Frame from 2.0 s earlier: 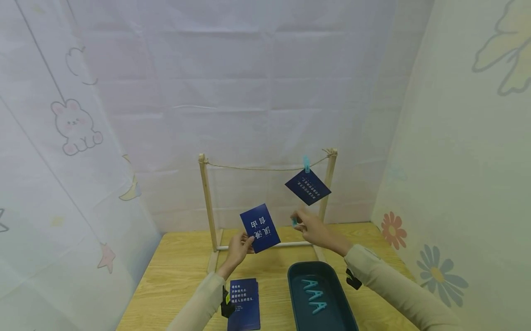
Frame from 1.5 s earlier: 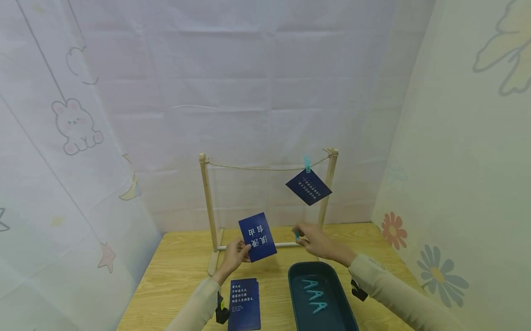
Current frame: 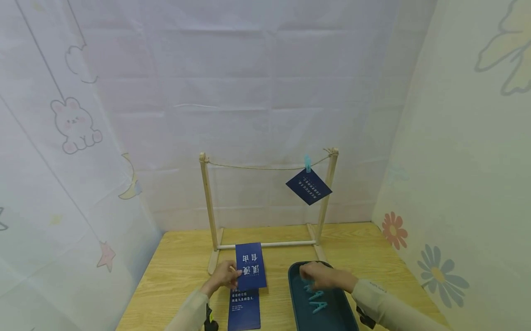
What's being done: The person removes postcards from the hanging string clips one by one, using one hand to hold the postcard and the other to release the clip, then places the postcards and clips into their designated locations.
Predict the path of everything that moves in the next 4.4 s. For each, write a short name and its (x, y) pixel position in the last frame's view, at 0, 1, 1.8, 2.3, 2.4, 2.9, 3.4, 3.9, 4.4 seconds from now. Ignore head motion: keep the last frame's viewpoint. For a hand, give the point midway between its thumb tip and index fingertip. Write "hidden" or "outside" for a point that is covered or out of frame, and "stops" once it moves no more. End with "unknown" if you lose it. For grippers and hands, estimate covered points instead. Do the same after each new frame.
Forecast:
blue postcard with large characters: (251, 267) (247, 290) (245, 300) (244, 302) stops
turquoise clothespin: (304, 279) hidden hidden hidden hidden hidden (323, 321) stops
left hand: (244, 274) (240, 298) (236, 308) (235, 310) (235, 311) (237, 305) (243, 290) (250, 271) (257, 255)
right hand: (312, 288) (321, 315) (322, 320) (324, 321) (323, 322) (322, 323) (315, 309) (306, 271) (305, 241)

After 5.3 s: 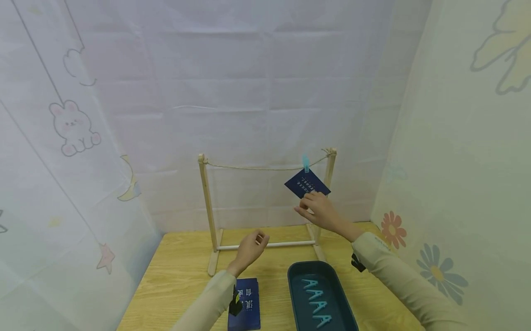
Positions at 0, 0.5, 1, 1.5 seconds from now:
left hand: (274, 239) (280, 233) (286, 229) (292, 224)
right hand: (303, 212) (305, 189) (308, 164) (307, 157)

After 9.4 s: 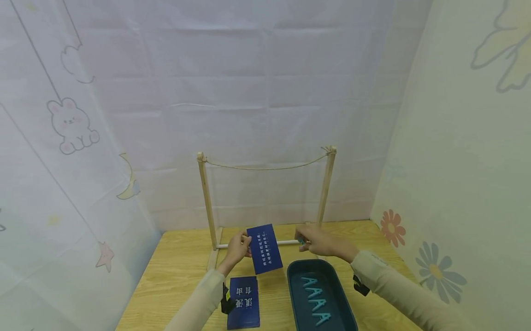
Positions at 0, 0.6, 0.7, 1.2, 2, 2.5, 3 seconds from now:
blue postcard with small text: (265, 248) (259, 263) (258, 266) (254, 279) (249, 293) (246, 297) (245, 300)
turquoise clothespin: (300, 239) (305, 260) (305, 262) (306, 279) hidden hidden hidden
left hand: (256, 239) (250, 252) (250, 255) (246, 266) (243, 279) (239, 282) (237, 286)
right hand: (302, 247) (305, 265) (305, 268) (311, 287) (319, 320) (323, 330) outside

